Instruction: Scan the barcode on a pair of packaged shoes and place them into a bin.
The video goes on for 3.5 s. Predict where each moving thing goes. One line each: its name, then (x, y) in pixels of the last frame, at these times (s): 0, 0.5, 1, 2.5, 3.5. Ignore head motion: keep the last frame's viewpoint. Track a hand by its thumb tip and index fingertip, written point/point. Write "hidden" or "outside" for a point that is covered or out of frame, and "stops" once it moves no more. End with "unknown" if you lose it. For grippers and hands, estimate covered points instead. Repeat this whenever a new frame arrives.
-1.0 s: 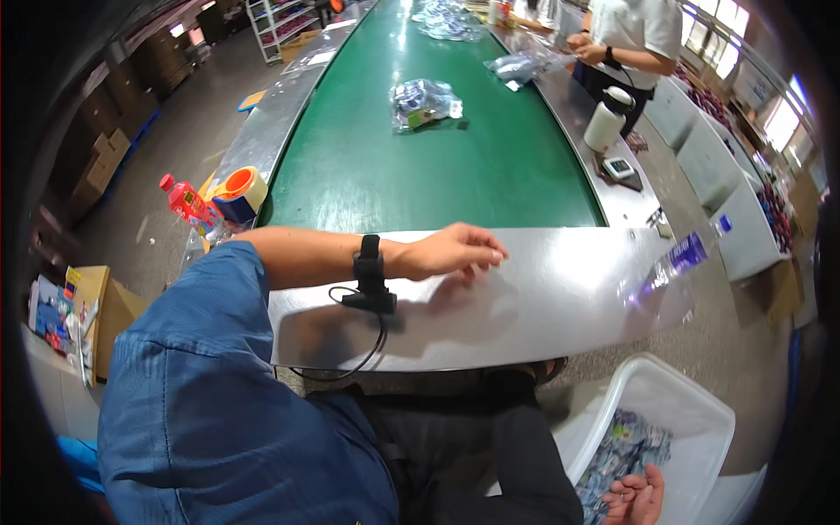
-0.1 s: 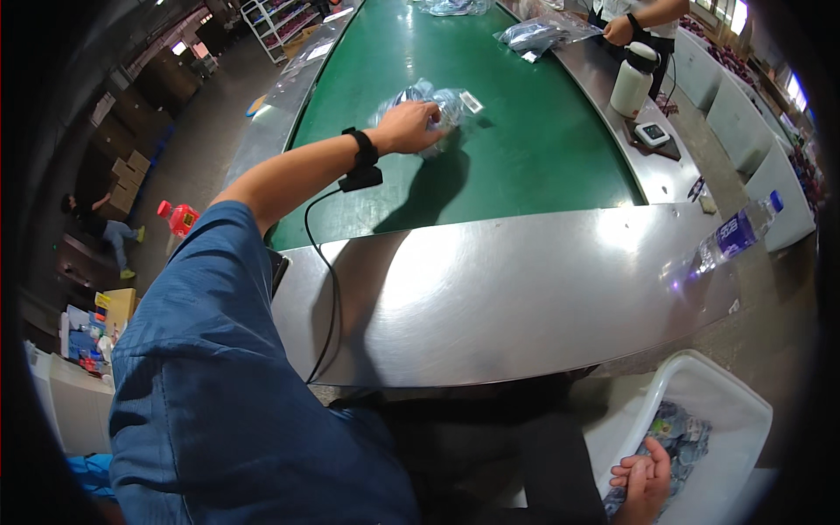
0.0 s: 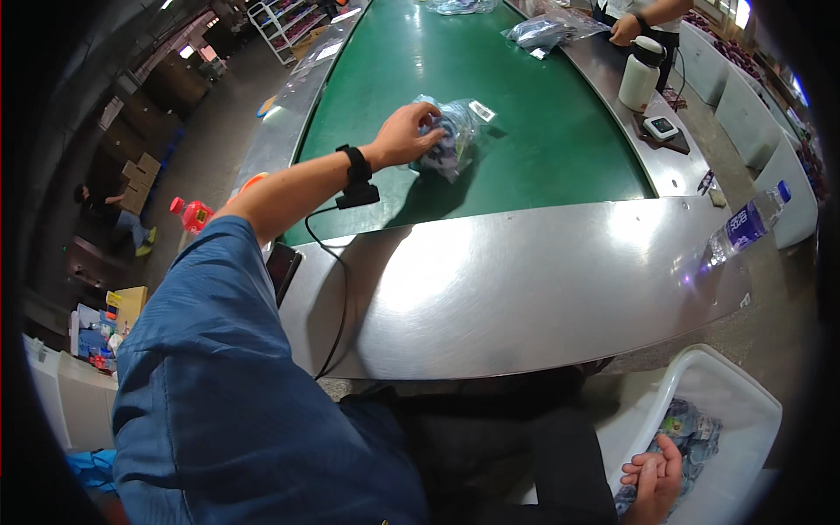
shoes in clear plastic bag: (446, 136) (451, 148) (530, 225) (672, 469) (672, 469)
left hand: (438, 134)/(432, 120) (434, 130)/(433, 130) (494, 173)/(521, 194) (532, 419)/(551, 417) (720, 162)/(730, 181)
right hand: (650, 459)/(658, 437) (651, 459)/(661, 435) (645, 457)/(655, 431) outside (625, 364)/(622, 347)

